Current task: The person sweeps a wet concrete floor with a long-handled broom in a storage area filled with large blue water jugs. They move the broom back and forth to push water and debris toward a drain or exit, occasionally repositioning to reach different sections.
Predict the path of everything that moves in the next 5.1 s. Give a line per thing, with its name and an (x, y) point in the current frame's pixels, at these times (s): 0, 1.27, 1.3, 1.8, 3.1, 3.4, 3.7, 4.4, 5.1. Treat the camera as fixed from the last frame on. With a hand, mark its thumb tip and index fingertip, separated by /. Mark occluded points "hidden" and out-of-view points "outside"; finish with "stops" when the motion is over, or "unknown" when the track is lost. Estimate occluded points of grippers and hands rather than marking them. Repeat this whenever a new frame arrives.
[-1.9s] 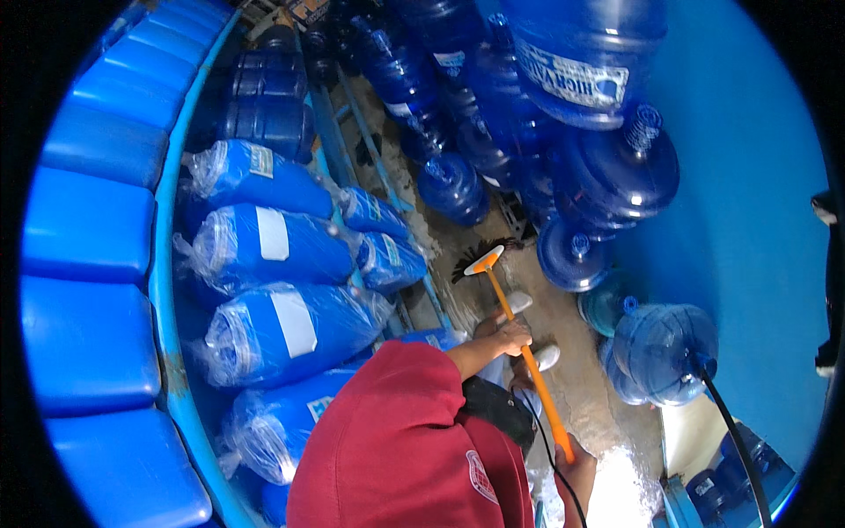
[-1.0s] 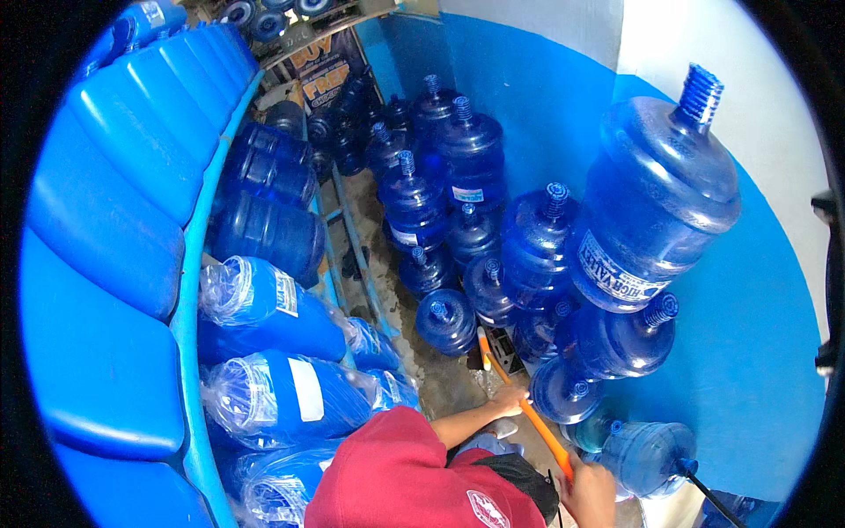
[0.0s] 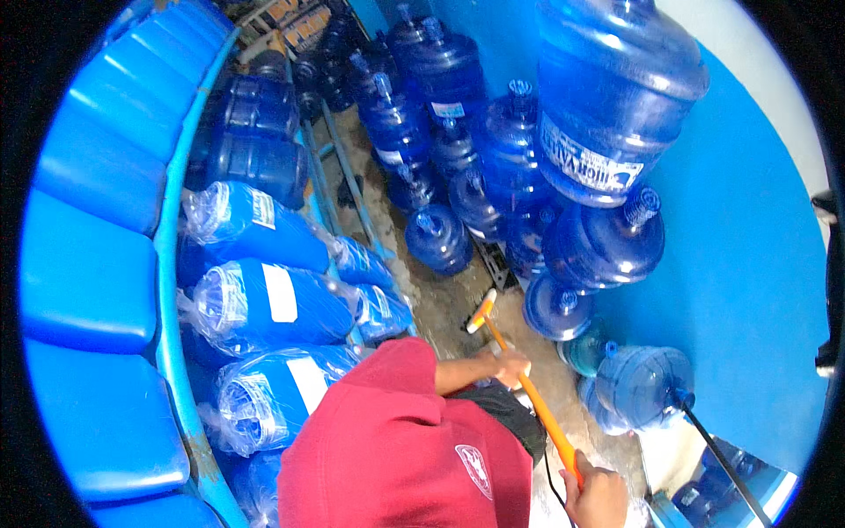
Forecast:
orange long-handled broom: (515, 367) (500, 356) (491, 349) (482, 347) (492, 371) (495, 369) (522, 418) (537, 443) (492, 366)
left hand: (518, 383)/(514, 380) (510, 387)/(512, 383) (505, 377)/(504, 371) (496, 363)/(488, 359) (485, 388)/(483, 384) (493, 378)/(492, 367) (511, 424)/(514, 417) (516, 457)/(517, 446) (487, 374)/(486, 369)
right hand: (570, 478)/(580, 467) (584, 478)/(597, 455) (581, 463)/(591, 438) (509, 402)/(508, 396) (516, 454)/(511, 444) (517, 436)/(512, 429) (525, 489)/(522, 482) outside/(525, 527) (508, 426)/(505, 420)

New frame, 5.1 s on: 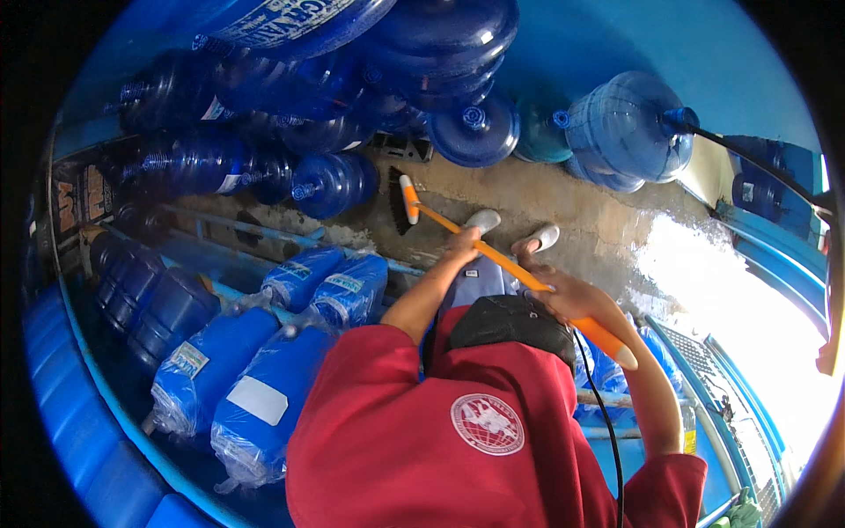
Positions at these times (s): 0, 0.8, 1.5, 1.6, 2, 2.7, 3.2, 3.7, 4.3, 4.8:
orange long-handled broom: (473, 240) (558, 254) (452, 232) (466, 232) (548, 243) (584, 270) (437, 233) (531, 236) (567, 257) (517, 252)
left hand: (480, 243)/(475, 240) (568, 277)/(567, 270) (470, 233)/(455, 213) (482, 233)/(477, 215) (551, 258)/(555, 254) (580, 289)/(574, 282) (442, 230)/(432, 234) (538, 243)/(534, 238) (556, 274)/(564, 268) (526, 252)/(514, 261)
right hand: (534, 293)/(528, 287) (636, 379)/(640, 345) (522, 277)/(515, 270) (533, 285)/(526, 274) (608, 338)/(608, 323) (645, 394)/(643, 373) (491, 271)/(492, 278) (570, 270)/(562, 275) (597, 328)/(599, 320) (508, 269)/(504, 285)

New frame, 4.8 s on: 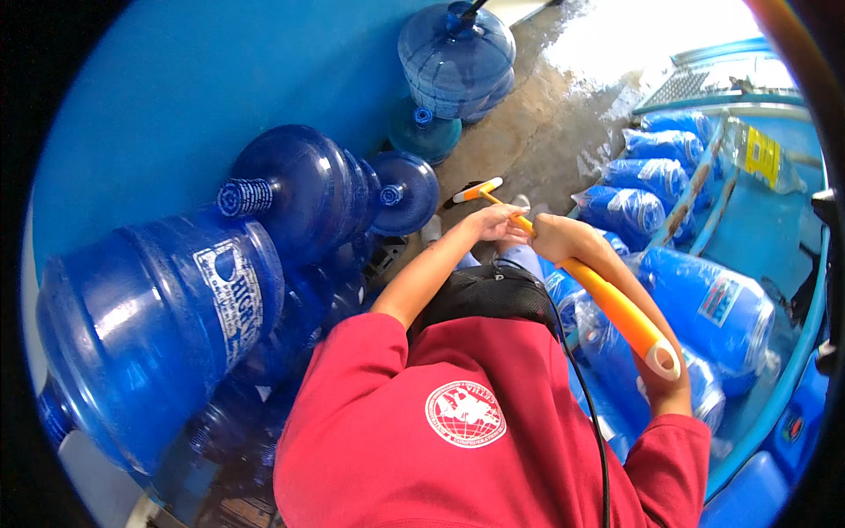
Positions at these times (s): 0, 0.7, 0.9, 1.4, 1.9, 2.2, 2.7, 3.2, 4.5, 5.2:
orange long-handled broom: (522, 222) (484, 283) (466, 291) (463, 269) (473, 254) (445, 316) (403, 396) (444, 336) (441, 293) (463, 278)
left hand: (526, 210)/(529, 223) (478, 258)/(479, 270) (465, 273)/(462, 278) (455, 276)/(454, 277) (469, 247)/(460, 244) (423, 310)/(417, 305) (380, 385)/(388, 387) (424, 316)/(435, 316) (408, 301)/(415, 300) (440, 283)/(455, 275)
right hand: (530, 244)/(541, 252) (490, 365)/(484, 362) (455, 414)/(448, 408) (415, 421)/(421, 410) (432, 385)/(437, 378) (381, 462)/(393, 452) (336, 516)/(343, 506) (380, 456)/(387, 446) (394, 399)/(401, 391) (426, 351)/(434, 341)

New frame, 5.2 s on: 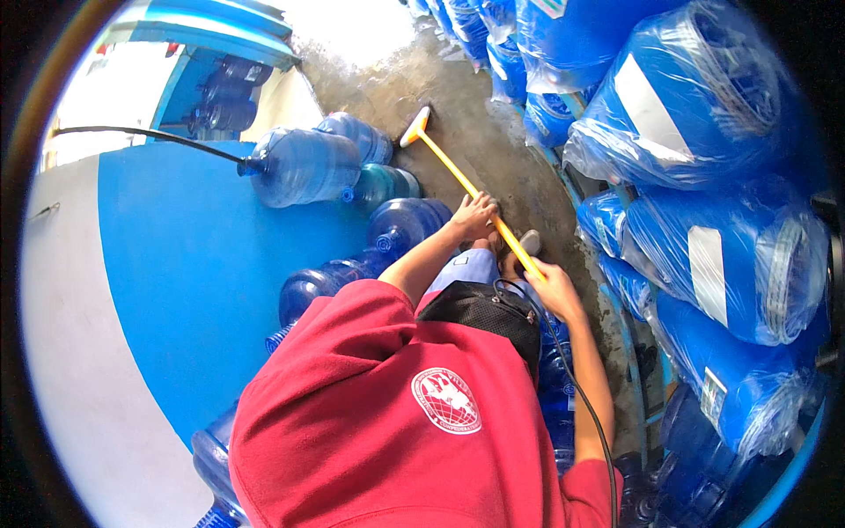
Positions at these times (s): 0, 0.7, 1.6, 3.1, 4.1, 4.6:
orange long-handled broom: (483, 206) (481, 210) (587, 340) (487, 192) (374, 48) (397, 64)
left hand: (493, 230)/(492, 212) (486, 244)/(484, 243) (572, 341)/(573, 336) (505, 200)/(511, 210) (389, 84)/(408, 87) (429, 81)/(431, 85)
right hand: (529, 275)/(530, 263) (522, 291)/(522, 282) (598, 506)/(616, 481) (533, 274)/(532, 260) (419, 69)/(419, 71) (426, 80)/(429, 76)

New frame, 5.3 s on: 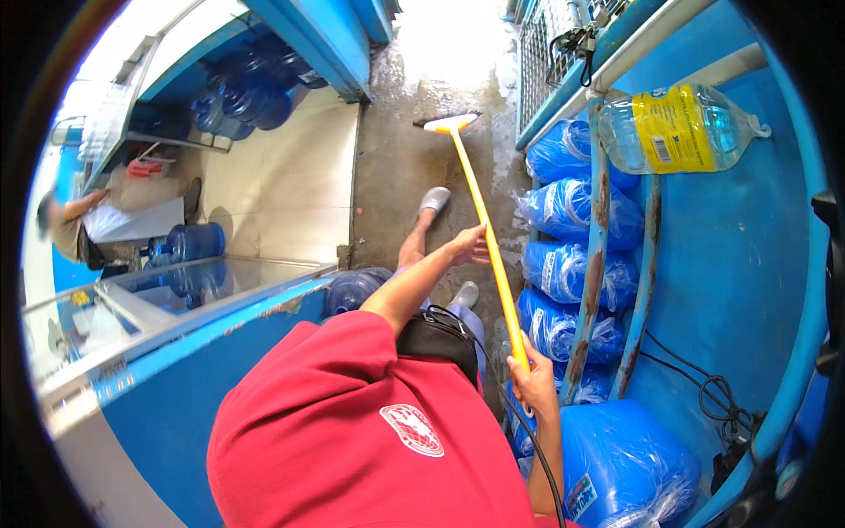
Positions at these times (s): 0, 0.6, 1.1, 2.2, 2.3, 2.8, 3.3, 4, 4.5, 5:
orange long-handled broom: (487, 232) (449, 93) (446, 92) (459, 34) (457, 25) (433, 1) (437, 24) (445, 59) (433, 9) (438, 30)
left hand: (488, 224)/(491, 235) (454, 118)/(459, 132) (449, 108)/(465, 121) (449, 98)/(470, 86) (444, 83)/(464, 71) (448, 36)/(452, 33) (447, 69)/(453, 65) (445, 103)/(452, 100) (442, 46)/(446, 42) (438, 68)/(452, 56)
right hand: (510, 361)/(517, 333) (447, 135)/(451, 129) (445, 186)/(464, 163) (464, 97)/(474, 95) (460, 75)/(468, 72) (405, 2)/(433, 10) (427, 36)/(457, 41) (446, 75)/(459, 78) (436, 17)/(442, 24) (433, 53)/(443, 56)

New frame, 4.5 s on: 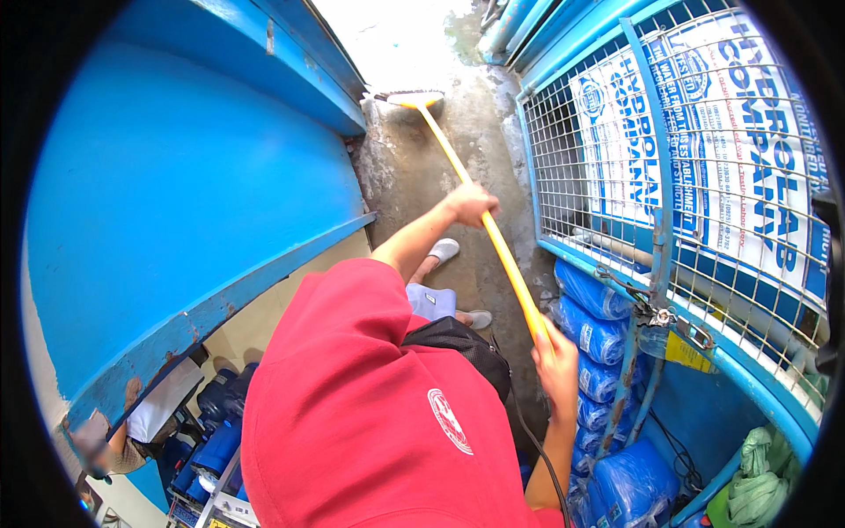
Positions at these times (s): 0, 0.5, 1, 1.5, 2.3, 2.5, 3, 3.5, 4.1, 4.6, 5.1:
orange long-handled broom: (475, 195) (477, 204) (484, 203) (516, 314) (521, 459) (529, 480) (531, 504) (533, 505) (537, 521) (538, 508) (542, 518)
left hand: (483, 224)/(486, 216) (482, 249)/(492, 227) (504, 204)/(498, 192) (512, 273)/(497, 273) (517, 411)/(515, 407) (521, 436)/(521, 433) (518, 471)/(521, 470) (530, 473)/(529, 472) (528, 497)/(531, 497) (529, 490)/(531, 488) (534, 503)/(537, 501)
right hand: (536, 336)/(534, 321) (509, 311)/(514, 299) (573, 396)/(590, 357) (623, 420)/(625, 390) (552, 505)/(541, 503) (541, 525)/(533, 525) outside outside outside (539, 526)/(537, 521) outside

